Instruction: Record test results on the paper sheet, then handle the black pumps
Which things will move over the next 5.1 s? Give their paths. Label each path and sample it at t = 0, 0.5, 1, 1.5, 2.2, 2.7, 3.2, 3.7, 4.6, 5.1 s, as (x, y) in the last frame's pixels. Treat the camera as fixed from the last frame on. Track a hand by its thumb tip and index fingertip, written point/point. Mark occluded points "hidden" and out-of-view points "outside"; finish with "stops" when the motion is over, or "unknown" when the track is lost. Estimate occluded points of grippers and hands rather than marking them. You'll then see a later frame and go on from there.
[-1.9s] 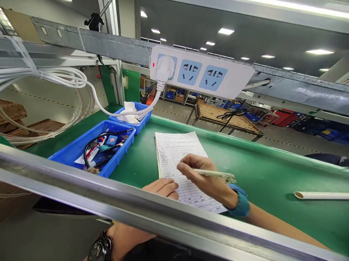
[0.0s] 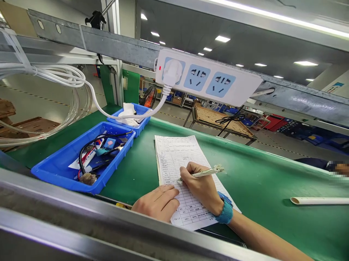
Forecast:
white pen: (201, 174) (209, 174) (206, 172) (206, 176) (206, 175) (213, 172) (210, 175) (211, 172) (213, 173) (215, 172)
left hand: (166, 211)/(179, 205) (164, 212)/(177, 207) (162, 211)/(175, 205) (162, 211)/(175, 203) (165, 213)/(175, 203) (162, 214)/(171, 206) (163, 218)/(171, 205) (162, 214)/(172, 206) (159, 206)/(168, 204) (160, 206)/(168, 204)
right hand: (180, 167)/(190, 179) (185, 164)/(193, 178) (183, 166)/(190, 176) (185, 169)/(193, 181) (186, 168)/(194, 179) (193, 164)/(199, 176) (191, 166)/(198, 180) (192, 165)/(199, 178) (195, 166)/(203, 179) (194, 165)/(202, 178)

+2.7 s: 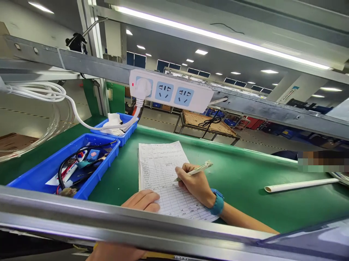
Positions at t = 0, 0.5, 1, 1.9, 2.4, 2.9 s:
left hand: (149, 220)/(158, 211) (151, 225)/(158, 210) (149, 221)/(159, 211) (147, 213)/(156, 210) (148, 213)/(156, 210) (145, 209)/(156, 209)

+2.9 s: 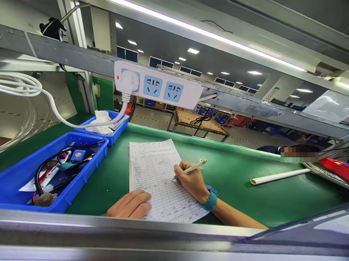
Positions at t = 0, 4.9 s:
white paper record sheets: (161, 181) outside
left hand: (137, 209)/(148, 208) outside

